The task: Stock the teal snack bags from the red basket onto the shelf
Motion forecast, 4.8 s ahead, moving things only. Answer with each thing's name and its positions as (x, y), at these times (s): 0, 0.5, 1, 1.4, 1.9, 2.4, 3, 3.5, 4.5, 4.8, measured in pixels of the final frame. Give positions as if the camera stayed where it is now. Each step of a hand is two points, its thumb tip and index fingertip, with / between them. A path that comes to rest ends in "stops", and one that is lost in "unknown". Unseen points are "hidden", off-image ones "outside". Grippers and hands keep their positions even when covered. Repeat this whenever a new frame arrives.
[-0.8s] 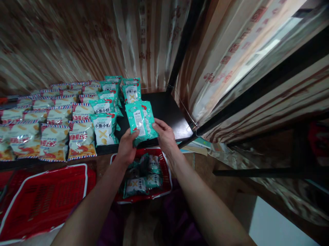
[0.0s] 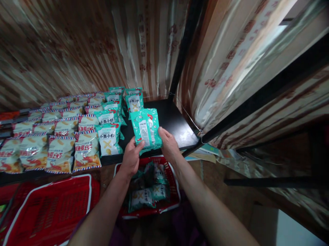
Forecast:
teal snack bag: (146, 130) (147, 133) (141, 126) (145, 123) (150, 126) (144, 123) (145, 123) (143, 123) (144, 123) (145, 124)
left hand: (148, 140)/(146, 135) (148, 143)/(147, 139) (145, 139)/(142, 135) (153, 148)/(147, 130) (141, 138)/(134, 131) (142, 136)/(142, 135) (141, 136)/(143, 136) (139, 136)/(141, 135) (138, 134)/(142, 140) (140, 135)/(142, 136)
right hand: (160, 128)/(154, 131) (158, 129)/(154, 132) (150, 138)/(148, 127) (146, 142)/(148, 125) (158, 133)/(158, 124) (150, 138)/(152, 129) (151, 136)/(151, 130) (150, 137)/(152, 126) (154, 132)/(151, 130) (155, 131)/(152, 130)

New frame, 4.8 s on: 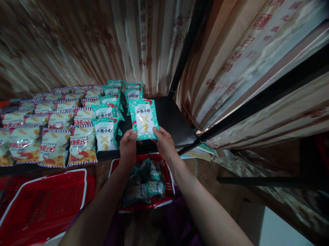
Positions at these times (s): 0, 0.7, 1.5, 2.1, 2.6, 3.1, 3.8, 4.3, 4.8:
teal snack bag: (144, 120) (147, 118) (145, 118) (147, 114) (147, 112) (148, 111) (138, 116) (147, 113) (149, 118)
left hand: (138, 131)/(140, 132) (140, 133)/(140, 130) (137, 130)/(137, 128) (139, 129)/(134, 123) (141, 131)/(136, 124) (146, 130)/(143, 121) (139, 127)/(142, 130) (143, 130)/(146, 123) (141, 132)/(141, 127)
right hand: (154, 127)/(150, 126) (156, 126)/(152, 126) (152, 128)/(151, 122) (154, 126)/(154, 121) (154, 124)/(154, 119) (155, 124)/(154, 118) (149, 133)/(146, 123) (152, 128)/(152, 120) (155, 125)/(153, 125)

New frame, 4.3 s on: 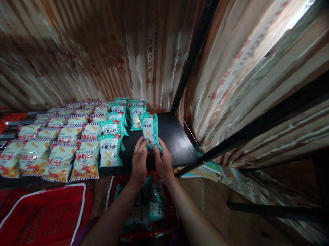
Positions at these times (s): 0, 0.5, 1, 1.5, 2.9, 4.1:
teal snack bag: (150, 131) (151, 135) (150, 134) (145, 126) (138, 121) (139, 121)
left hand: (145, 147)/(149, 141) (143, 149)/(144, 143) (141, 148)/(144, 141) (140, 142)/(138, 133) (140, 139)/(140, 130) (140, 139)/(141, 130)
right hand: (155, 146)/(154, 137) (158, 143)/(155, 143) (158, 144)/(156, 139) (151, 136)/(150, 133) (147, 131)/(147, 129) (146, 131)/(147, 132)

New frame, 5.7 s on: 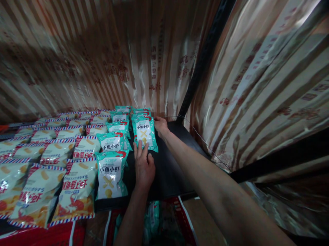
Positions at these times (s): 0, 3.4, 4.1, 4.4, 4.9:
teal snack bag: hidden outside (168, 226) (166, 206) (164, 201)
left hand: (148, 154)/(148, 143) outside outside/(154, 197) (165, 231)/(156, 197) (166, 216)/(156, 198)
right hand: (148, 117)/(149, 119) (158, 237)/(151, 227) (187, 210)/(173, 186) (189, 192)/(179, 176) (187, 189)/(177, 174)

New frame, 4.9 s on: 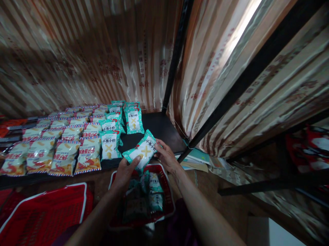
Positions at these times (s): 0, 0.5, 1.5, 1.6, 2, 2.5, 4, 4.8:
teal snack bag: (142, 152) (145, 152) (150, 155) (151, 155) (150, 156) (147, 152) (141, 145) (139, 148)
left hand: (141, 155)/(139, 154) (144, 159)/(142, 154) (144, 159)/(146, 156) (145, 159)/(147, 155) (147, 158)/(149, 156) (143, 152)/(145, 152) (136, 145)/(137, 139) (130, 145)/(133, 146)
right hand: (154, 144)/(153, 141) (157, 141)/(155, 138) (155, 142)/(155, 137) (155, 142)/(155, 137) (152, 143)/(152, 137) (154, 143)/(151, 138) (148, 152)/(145, 146) (145, 158)/(141, 151)

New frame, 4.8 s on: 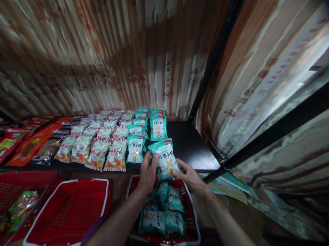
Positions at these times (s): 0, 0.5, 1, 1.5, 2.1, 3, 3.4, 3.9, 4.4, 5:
teal snack bag: (165, 159) (165, 165) (173, 175) (174, 175) (174, 176) (169, 172) (165, 157) (168, 160) (170, 155) (172, 153)
left hand: (158, 154)/(160, 156) (160, 155)/(159, 162) (168, 162)/(169, 167) (174, 169)/(172, 166) (174, 172)/(171, 168) (162, 154)/(159, 163) (153, 143)/(151, 155) (157, 146)/(157, 152) (174, 155)/(168, 151) (171, 152)/(169, 150)
right hand: (171, 170)/(167, 162) (179, 166)/(169, 158) (179, 161)/(173, 161) (181, 158)/(176, 161) (180, 159)/(179, 159) (182, 160)/(175, 154) (179, 167)/(175, 162) (181, 172)/(179, 164) (184, 166)/(185, 161) (176, 168)/(173, 170)

